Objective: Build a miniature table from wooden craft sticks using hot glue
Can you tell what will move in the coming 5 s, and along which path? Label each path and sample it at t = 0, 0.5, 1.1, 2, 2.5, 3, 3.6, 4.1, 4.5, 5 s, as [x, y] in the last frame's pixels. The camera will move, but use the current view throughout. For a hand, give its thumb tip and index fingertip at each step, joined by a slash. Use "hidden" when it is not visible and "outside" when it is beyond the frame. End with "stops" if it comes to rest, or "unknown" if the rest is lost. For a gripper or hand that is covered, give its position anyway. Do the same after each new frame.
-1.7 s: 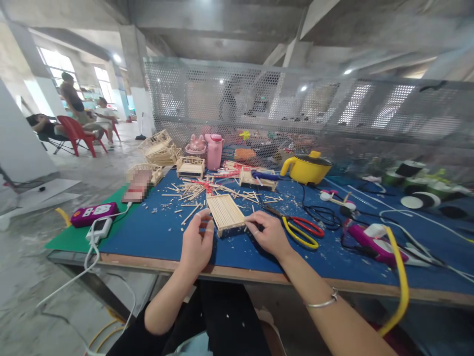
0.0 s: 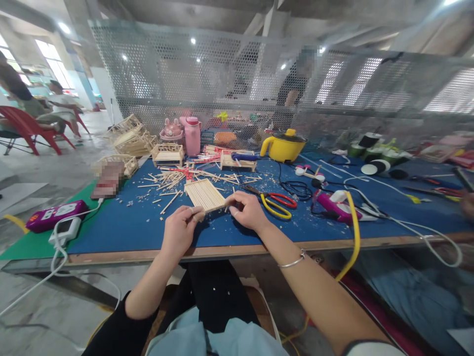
miniature wooden stick table: [205, 196] [205, 196] [205, 197] [207, 196] [207, 199] [211, 200] [210, 212] [212, 204] stops
left hand: [202, 212]/[205, 211] [204, 214]/[201, 205] [200, 208]/[192, 197] [208, 209]/[212, 197] [181, 184]/[179, 178] [192, 186]/[195, 177] [189, 209]/[187, 198] [196, 211]/[187, 198] [195, 215]/[189, 200] [197, 216]/[194, 204]
right hand: [233, 208]/[226, 207] [224, 206]/[221, 206] [225, 205]/[221, 207] [247, 185]/[243, 181] [250, 182]/[250, 198] [256, 219]/[247, 219] [232, 234]/[237, 229] [254, 217]/[248, 210] [242, 210]/[245, 203] [233, 220]/[235, 219]

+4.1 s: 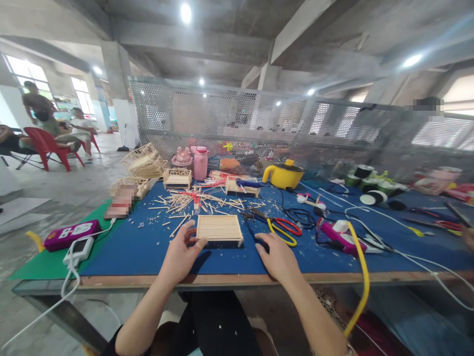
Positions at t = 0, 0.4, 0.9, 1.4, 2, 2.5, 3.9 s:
left hand: [205, 236]/[196, 222] [203, 241]/[197, 225] [205, 242]/[202, 229] [214, 247]/[198, 203] [216, 242]/[201, 205] [215, 251]/[200, 206] [203, 236]/[198, 225]
right hand: [259, 244]/[253, 237] [247, 237]/[250, 229] [239, 247]/[240, 246] [238, 210]/[235, 216] [235, 215]/[231, 217] [243, 209]/[238, 213] [241, 237]/[245, 225]

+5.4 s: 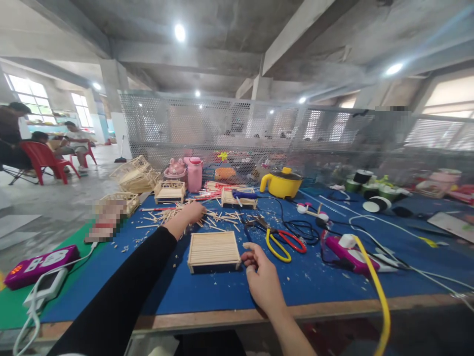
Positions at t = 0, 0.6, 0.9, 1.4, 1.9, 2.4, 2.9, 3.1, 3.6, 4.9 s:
long wooden stick: hidden hidden [203, 200] [202, 193] [172, 197] [173, 197] hidden hidden hidden [175, 232]
left hand: [207, 210]/[207, 204] [193, 209]/[192, 211] [190, 207]/[189, 216] [187, 207]/[189, 216] [160, 208]/[164, 212] [171, 204]/[174, 211] [145, 195]/[142, 189] [161, 201]/[166, 202] [167, 200]/[170, 195] [163, 201]/[168, 203]
right hand: [250, 269]/[242, 247] [248, 264]/[242, 245] [234, 218]/[233, 212] [193, 201]/[194, 207] [209, 202]/[206, 192] [188, 202]/[176, 190] [190, 197]/[182, 197] [182, 215]/[172, 200] [166, 212]/[167, 205] [205, 207]/[209, 204]

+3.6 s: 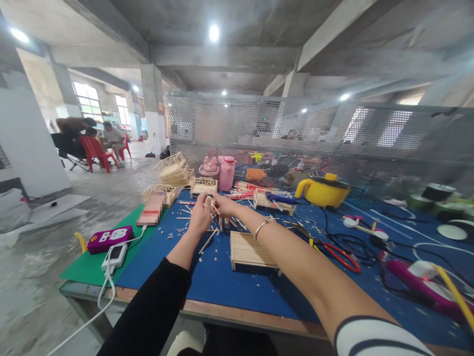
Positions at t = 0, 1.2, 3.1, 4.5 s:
pair of long wooden sticks: hidden hidden [283, 340] [264, 265]
left hand: [209, 197]/[210, 192] [206, 197]/[208, 199] [225, 346]/[230, 335] [234, 268]/[228, 247]
right hand: [205, 208]/[204, 201] [242, 207]/[245, 205] [337, 310]/[311, 345] [302, 268]/[291, 266]

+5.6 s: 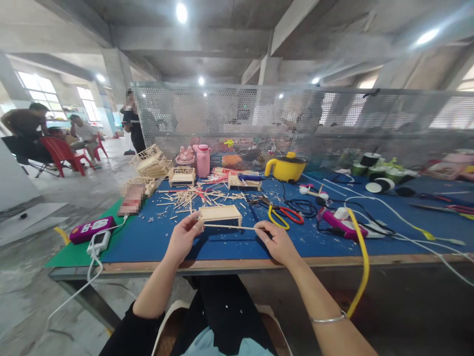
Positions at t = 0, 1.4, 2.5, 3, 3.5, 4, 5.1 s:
pair of long wooden sticks: [230, 227] [232, 223] [258, 198] [243, 198] [254, 187] stops
left hand: [205, 221]/[203, 212] [206, 224]/[203, 215] [205, 222]/[202, 214] [203, 226]/[203, 212] [195, 218]/[193, 210] [190, 215]/[192, 217] [196, 217]/[192, 227]
right hand: [257, 229]/[254, 231] [257, 223]/[252, 223] [254, 218]/[261, 227] [247, 224]/[250, 221] [257, 209]/[257, 223] [250, 209]/[254, 221] [255, 208]/[256, 219]

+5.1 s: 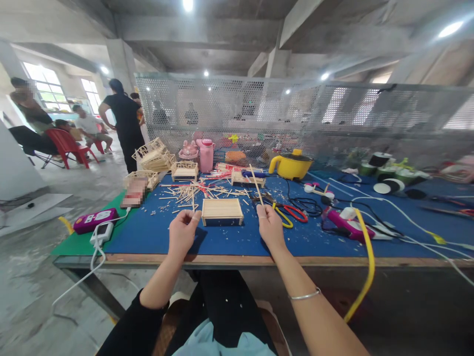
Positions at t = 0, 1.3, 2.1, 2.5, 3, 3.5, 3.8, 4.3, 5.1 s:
pair of long wooden sticks: [257, 186] [228, 206] [306, 207] [262, 194] [240, 211] [233, 214] [231, 210] [223, 211] [223, 210]
left hand: [199, 211]/[195, 221] [204, 241]/[229, 224] [178, 207]/[174, 220] [187, 204]/[186, 217] [195, 217]/[193, 208] [209, 213]/[205, 203] [200, 209]/[200, 204] [205, 214]/[200, 205] [206, 217]/[200, 206]
right hand: [259, 204]/[260, 216] [228, 218]/[229, 235] [263, 219]/[267, 241] [258, 213]/[255, 217] [256, 220]/[256, 225] [253, 217]/[249, 218] [257, 214]/[251, 213] [247, 210]/[240, 208] [244, 207]/[240, 205]

